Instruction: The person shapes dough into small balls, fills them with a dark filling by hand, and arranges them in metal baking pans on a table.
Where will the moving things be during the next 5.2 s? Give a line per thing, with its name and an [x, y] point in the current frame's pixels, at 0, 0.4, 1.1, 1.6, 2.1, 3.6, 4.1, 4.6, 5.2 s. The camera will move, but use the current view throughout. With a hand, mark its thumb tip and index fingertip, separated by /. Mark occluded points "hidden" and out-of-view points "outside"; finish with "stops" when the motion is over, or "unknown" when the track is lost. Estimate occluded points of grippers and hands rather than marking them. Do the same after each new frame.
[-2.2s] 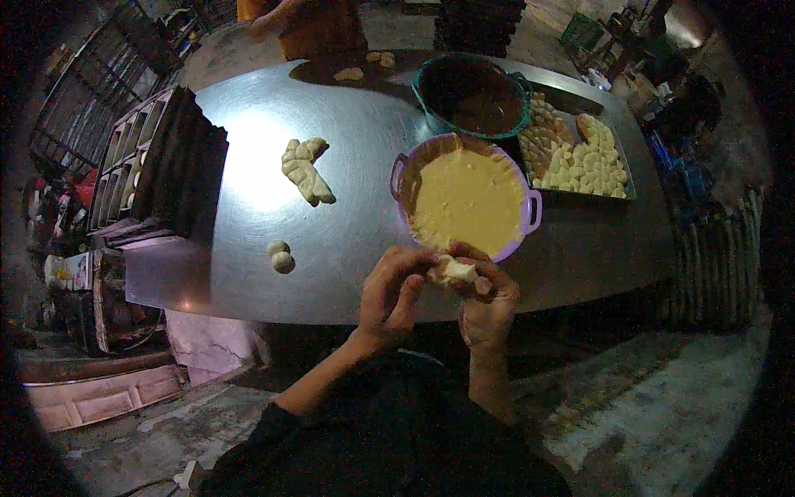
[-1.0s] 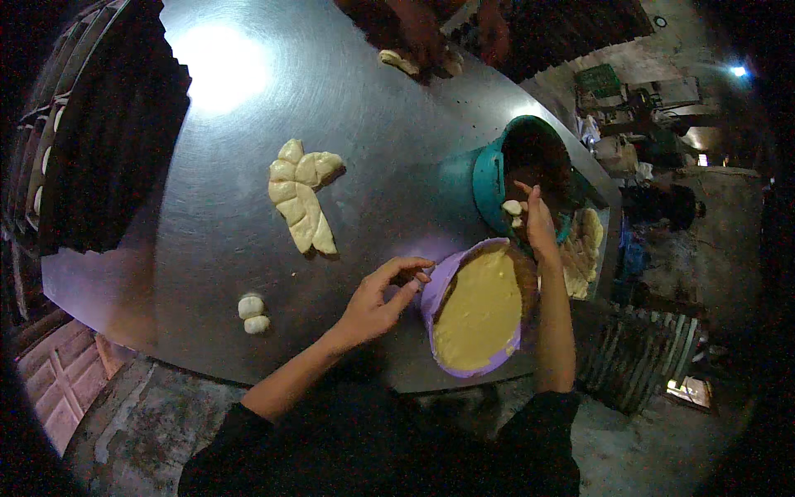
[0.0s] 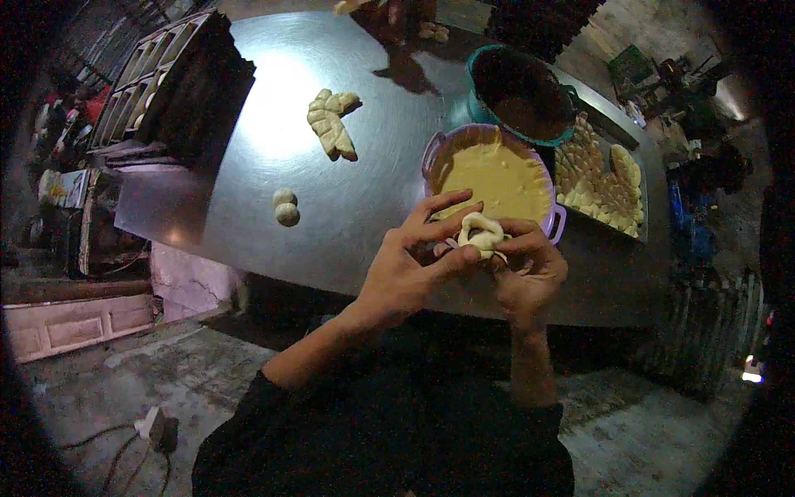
dough ball with dark filling: [481, 235] [450, 300] [370, 276] [314, 238] [304, 210] stops
dough ball with yellow filling: hidden hidden hidden hidden hidden [342, 309] [442, 216] [343, 175] [276, 185]
left hand: [476, 253]/[479, 212] [447, 275]/[453, 266] [369, 248]/[384, 236] [308, 232]/[312, 228] [265, 174]/[270, 163] [330, 348]/[365, 299] [380, 237]/[384, 208] [320, 167]/[344, 181] [274, 206]/[277, 167]
right hand: [479, 255]/[488, 233] [450, 317]/[450, 311] [364, 306]/[355, 224] [301, 249]/[312, 225] [332, 195]/[333, 187] [365, 320]/[391, 257] [448, 221]/[453, 202] [353, 173]/[375, 158] [291, 203]/[280, 180]

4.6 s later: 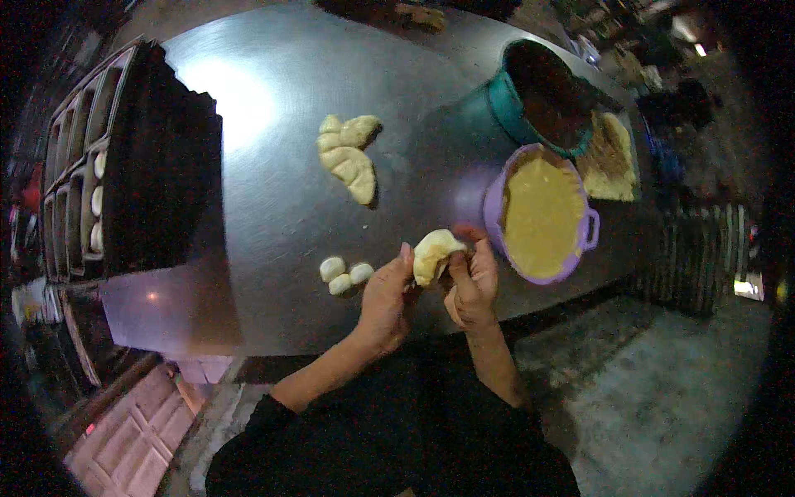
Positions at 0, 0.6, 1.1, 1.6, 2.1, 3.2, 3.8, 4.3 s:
dough ball with yellow filling: [435, 255] [415, 321] [495, 386] [479, 383] [388, 318] hidden [351, 253] [351, 253]
dough ball with yellow filling: hidden hidden hidden hidden hidden [428, 277] [438, 411] [395, 256]
left hand: [402, 248]/[428, 254] [430, 353]/[409, 306] [485, 377]/[482, 357] [473, 369]/[469, 348] [372, 316]/[369, 306] [383, 216]/[387, 193] [458, 425]/[445, 391] [373, 341]/[350, 328]
right hand: [452, 255]/[461, 225] [436, 336]/[429, 326] [508, 401]/[514, 403] [488, 403]/[480, 391] [385, 334]/[383, 302] [435, 291]/[437, 250] [450, 406]/[432, 348] [404, 277]/[389, 276]

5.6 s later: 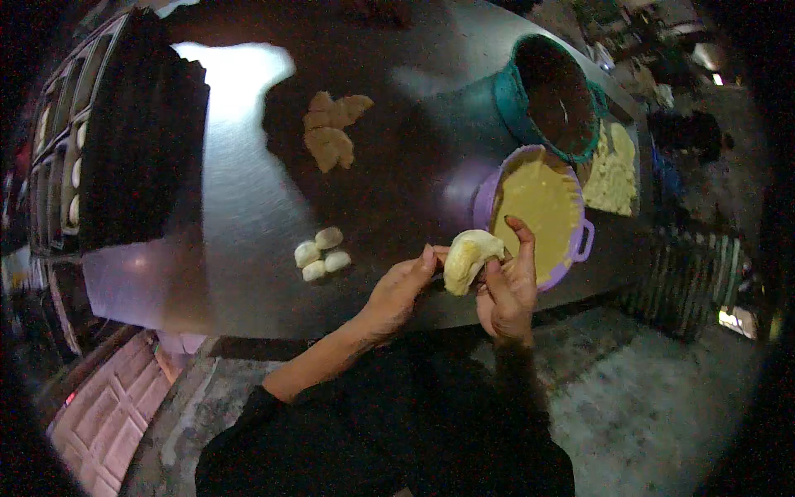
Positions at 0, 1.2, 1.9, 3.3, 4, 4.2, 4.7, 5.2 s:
dough ball with yellow filling: [470, 258] [533, 406] [408, 375] [358, 255] stops
dough ball with yellow filling: hidden hidden hidden [209, 253] [486, 357] [513, 382] [499, 295] [451, 289]
left hand: [436, 248]/[455, 253] [531, 382]/[528, 368] [396, 356]/[416, 337] [217, 290]/[186, 260] [473, 384]/[471, 357] [502, 440]/[521, 409] [450, 339]/[436, 292] [411, 296]/[423, 281]
right hand: [496, 260]/[497, 220] [537, 414]/[548, 422] [417, 388]/[397, 374] [217, 264]/[221, 251] [481, 354]/[492, 330] [500, 387]/[510, 329] [498, 297]/[517, 268] [475, 295]/[488, 258]

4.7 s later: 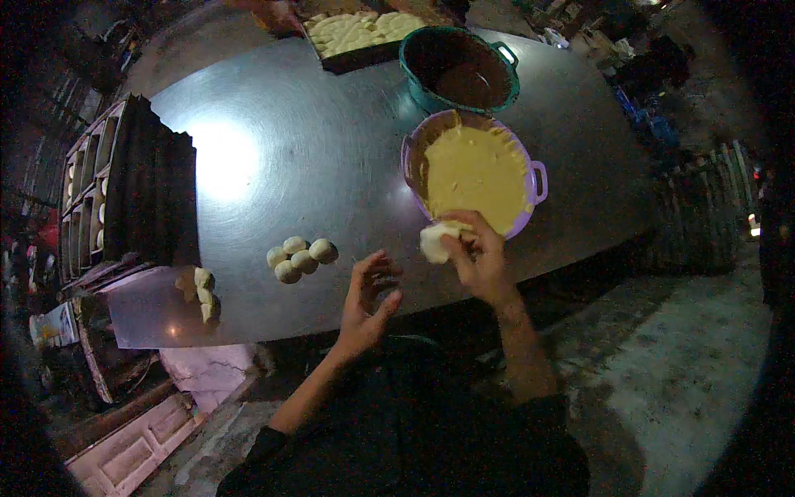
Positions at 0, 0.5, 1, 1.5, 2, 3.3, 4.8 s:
dough ball with yellow filling: [441, 240] [377, 235] [275, 220] [333, 298] hidden [327, 240] hidden
left hand: [400, 293]/[380, 253] [344, 250]/[361, 242] [270, 258]/[269, 213] [313, 288]/[329, 270] [412, 347]/[407, 318] [320, 269]/[321, 236] [100, 339]/[115, 321]
right hand: [443, 243]/[447, 206] [394, 230]/[405, 199] [304, 250]/[280, 213] [365, 323]/[330, 318] [422, 339]/[408, 323] [335, 256]/[316, 217] [72, 244]/[78, 222]

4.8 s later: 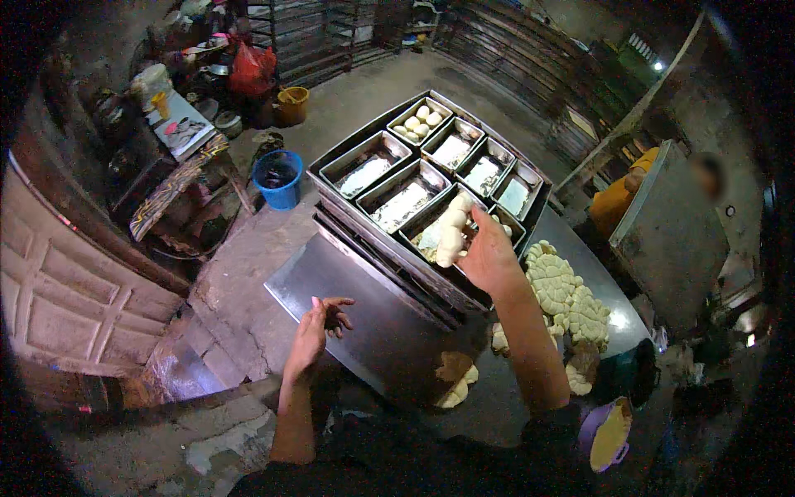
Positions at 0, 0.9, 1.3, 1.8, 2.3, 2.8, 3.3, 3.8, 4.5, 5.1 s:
dough ball with dark filling: hidden hidden hidden hidden [509, 342] [512, 344] [587, 456] hidden hidden [633, 397]
left hand: [315, 296]/[351, 304] [409, 259]/[419, 243] [354, 265]/[360, 253] [374, 254]/[380, 240] [448, 225]/[450, 213] [501, 348]/[507, 334] [560, 451]/[568, 440] [605, 485]/[615, 471] [578, 411]/[577, 409] [607, 401]/[605, 400]
right hand: [456, 224]/[460, 207] [443, 238]/[441, 227] [434, 235]/[436, 219] [445, 230]/[446, 216] [543, 400]/[540, 398] [502, 333]/[506, 340] [573, 461]/[575, 449] [609, 468]/[614, 439] [627, 378]/[625, 376] [641, 396]/[636, 387]

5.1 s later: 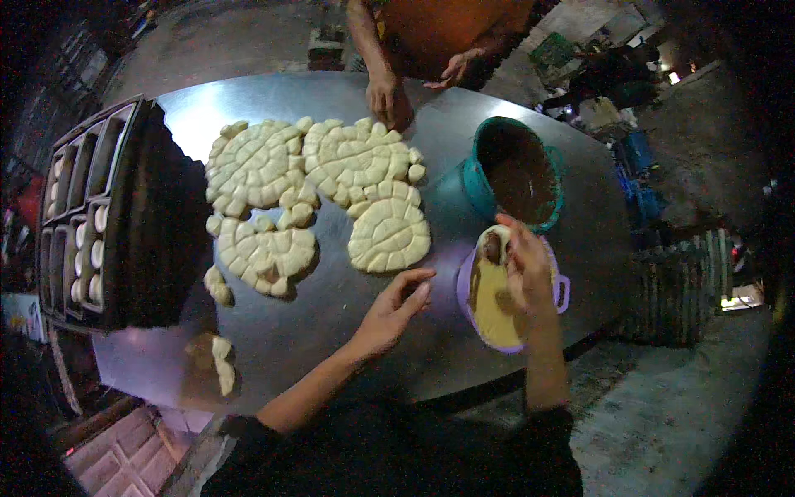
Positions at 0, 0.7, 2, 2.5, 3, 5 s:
dough ball with dark filling: [494, 245] [493, 408] [388, 432] [328, 371] [310, 367] [310, 367]
small dough piece: hidden hidden [269, 272] [269, 272] [269, 280] [514, 204]
left hand: [425, 287]/[434, 277] [488, 424]/[488, 390] [388, 438]/[394, 412] [303, 370]/[304, 359] [285, 376]/[291, 366] [427, 318]/[427, 306]
right hand: [518, 230]/[501, 217] [495, 406]/[495, 398] [399, 449]/[378, 433] [331, 379]/[327, 354] [286, 272]/[263, 267] [505, 195]/[506, 189]

